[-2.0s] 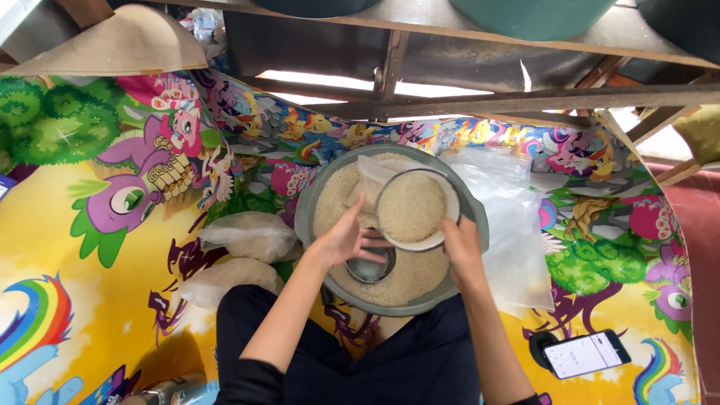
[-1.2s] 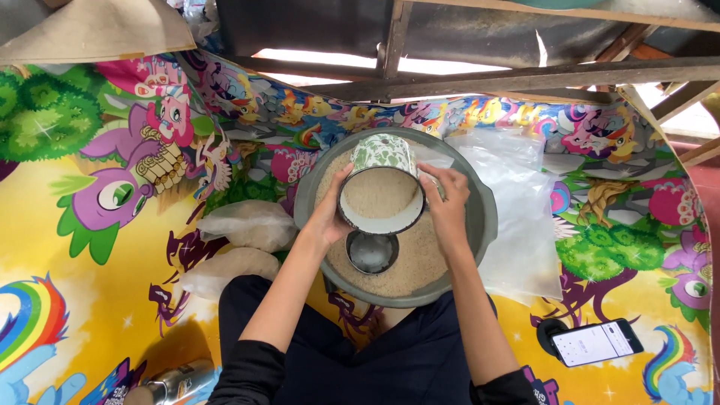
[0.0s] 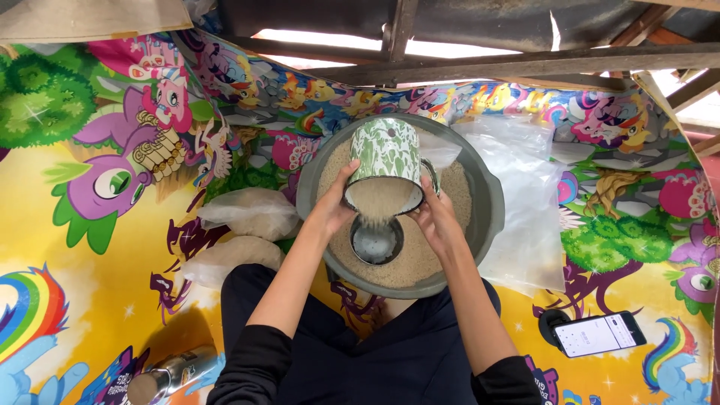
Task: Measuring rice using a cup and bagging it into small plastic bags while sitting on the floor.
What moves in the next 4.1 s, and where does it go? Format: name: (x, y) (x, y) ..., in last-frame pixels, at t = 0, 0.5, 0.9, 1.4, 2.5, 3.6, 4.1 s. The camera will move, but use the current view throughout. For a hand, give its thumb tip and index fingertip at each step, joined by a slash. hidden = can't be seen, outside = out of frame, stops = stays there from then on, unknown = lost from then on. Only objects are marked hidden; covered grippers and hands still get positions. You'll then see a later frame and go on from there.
green and white marbled enamel mug: (385, 168) (386, 161) (387, 159) (389, 156) (390, 151) (397, 134) (398, 130)
left hand: (354, 159)/(368, 171) (353, 154)/(369, 164) (357, 153)/(371, 163) (359, 150)/(371, 158) (359, 148)/(373, 155) (363, 133)/(377, 138) (364, 130)/(379, 136)
right hand: (424, 178)/(414, 178) (426, 172)/(416, 170) (428, 171)/(418, 168) (431, 170)/(419, 167) (435, 165)/(423, 162) (448, 155)/(431, 149) (451, 151)/(432, 145)

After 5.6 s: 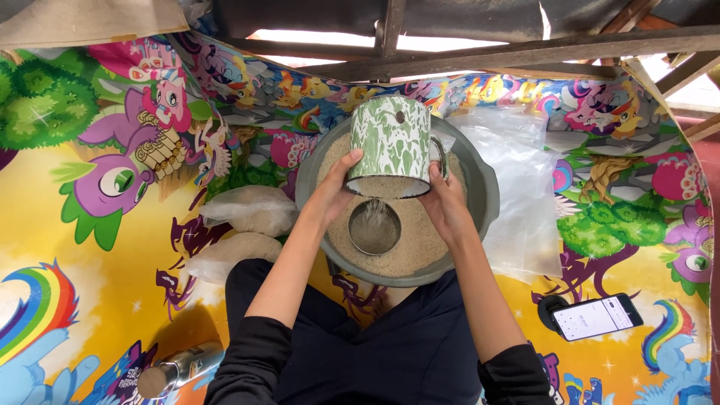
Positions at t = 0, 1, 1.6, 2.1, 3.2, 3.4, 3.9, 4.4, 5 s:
green and white marbled enamel mug: (389, 146) (391, 129) (392, 124) (393, 118) (399, 103) (399, 103) (397, 107) (390, 141) (390, 144)
left hand: (359, 148)/(372, 152) (357, 136)/(368, 137) (357, 130)/(368, 128) (356, 126)/(372, 124) (358, 112)/(374, 105) (357, 114)/(372, 106) (356, 117)/(372, 109) (354, 152)/(371, 146) (357, 154)/(377, 149)
right hand: (434, 164)/(422, 161) (439, 149)/(426, 148) (442, 144)/(427, 142) (444, 140)/(428, 138) (454, 129)/(437, 128) (455, 127)/(437, 128) (452, 132)/(435, 134) (436, 162)/(431, 163) (434, 167)/(432, 164)

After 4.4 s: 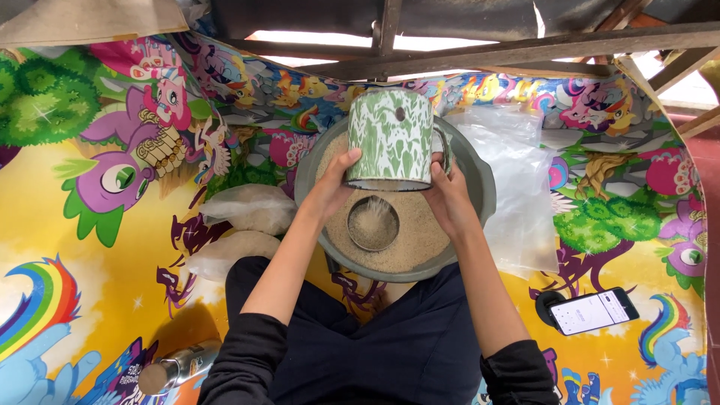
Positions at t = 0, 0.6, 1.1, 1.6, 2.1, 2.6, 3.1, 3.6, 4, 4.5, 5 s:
green and white marbled enamel mug: (389, 139) (389, 142) (390, 135) (389, 148) (393, 128) (390, 146) (398, 128) (389, 171) (389, 181) (388, 165) (402, 219)
left hand: (354, 151)/(370, 145) (357, 152)/(376, 148) (353, 151)/(370, 134) (356, 163)/(375, 151) (357, 146)/(374, 126) (357, 160)/(373, 149) (362, 147)/(372, 112) (366, 190)/(364, 151) (374, 207)/(362, 153) (349, 158)/(362, 159) (375, 181)/(391, 205)
right hand: (435, 160)/(430, 161) (433, 165)/(431, 162) (435, 157)/(431, 154) (432, 169)/(430, 166) (442, 154)/(438, 147) (432, 167)/(432, 162) (445, 151)/(441, 143) (428, 178)/(423, 175) (426, 179)/(420, 166) (441, 176)/(429, 167) (427, 242)/(445, 240)

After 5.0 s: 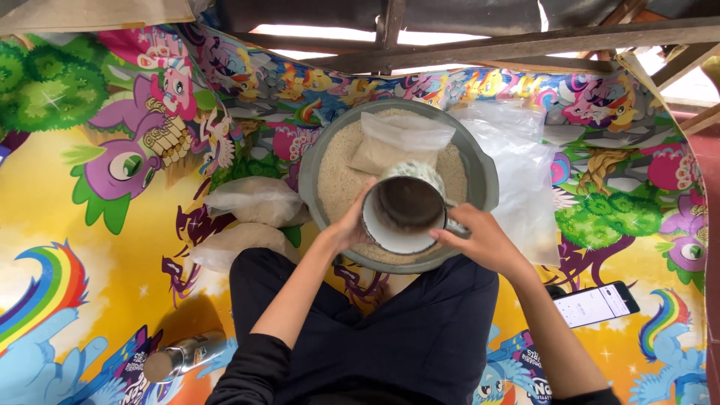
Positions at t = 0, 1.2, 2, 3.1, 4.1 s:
green and white marbled enamel mug: (405, 209) (447, 189) (434, 206) (433, 201) (442, 204)
left hand: (378, 171)/(394, 196) (361, 252)/(329, 214) (368, 260)/(334, 218) (369, 257)/(338, 218) (369, 255)/(338, 223)
right hand: (430, 231)/(447, 231) (419, 217)/(428, 220) (420, 235)/(433, 230) (438, 216)/(432, 197) (470, 203)/(469, 203)

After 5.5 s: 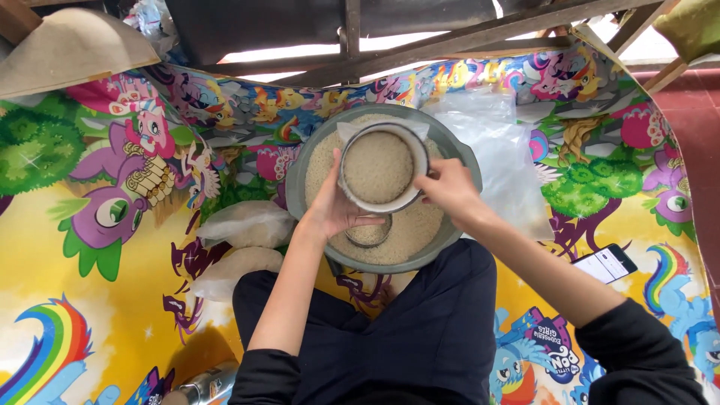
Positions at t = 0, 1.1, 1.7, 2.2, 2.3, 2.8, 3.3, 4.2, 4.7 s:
green and white marbled enamel mug: (384, 168) (363, 115) (354, 111) (353, 112) (353, 111) (351, 108) (353, 106) (352, 111) (352, 119)
left hand: (331, 142)/(367, 173) (331, 117)/(338, 118) (326, 123)/(320, 101) (324, 127)/(316, 99) (324, 127)/(316, 100) (323, 123)/(313, 94) (323, 120)/(312, 91) (325, 129)/(313, 97) (328, 140)/(315, 106)
right hand: (417, 182)/(413, 175) (401, 90)/(391, 121) (397, 95)/(385, 122) (398, 97)/(385, 121) (397, 95)/(385, 121) (392, 99)/(384, 104) (393, 97)/(380, 104) (395, 100)/(380, 114) (394, 116)/(383, 106)

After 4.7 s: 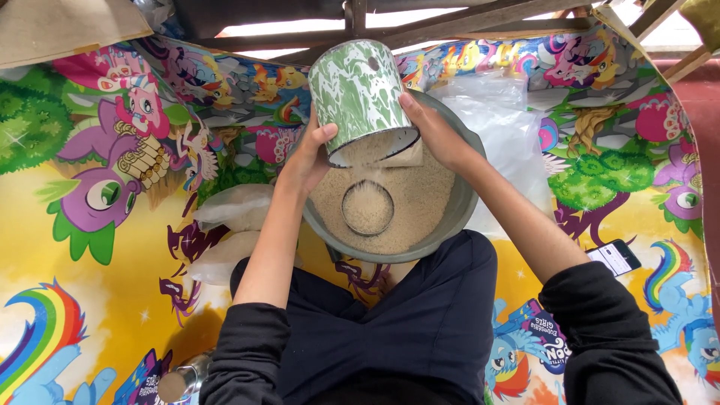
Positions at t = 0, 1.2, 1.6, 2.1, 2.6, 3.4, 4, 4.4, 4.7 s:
green and white marbled enamel mug: (361, 102) (357, 146) (358, 152) (358, 152) (356, 149) (354, 143) (352, 130) (362, 132) (369, 141)
left hand: (335, 124)/(322, 87) (337, 156)/(321, 135) (343, 162)/(324, 138) (344, 165)/(324, 138) (343, 163)/(322, 134) (339, 157)/(320, 128) (335, 146)/(321, 119) (349, 149)/(330, 117) (356, 158)/(334, 124)
right hand: (407, 100)/(394, 89) (390, 142)/(391, 125) (391, 146)/(390, 125) (391, 147)/(387, 124) (389, 144)/(386, 121) (386, 137)/(384, 114) (385, 126)/(384, 103) (397, 129)/(395, 105) (402, 139)/(399, 113)

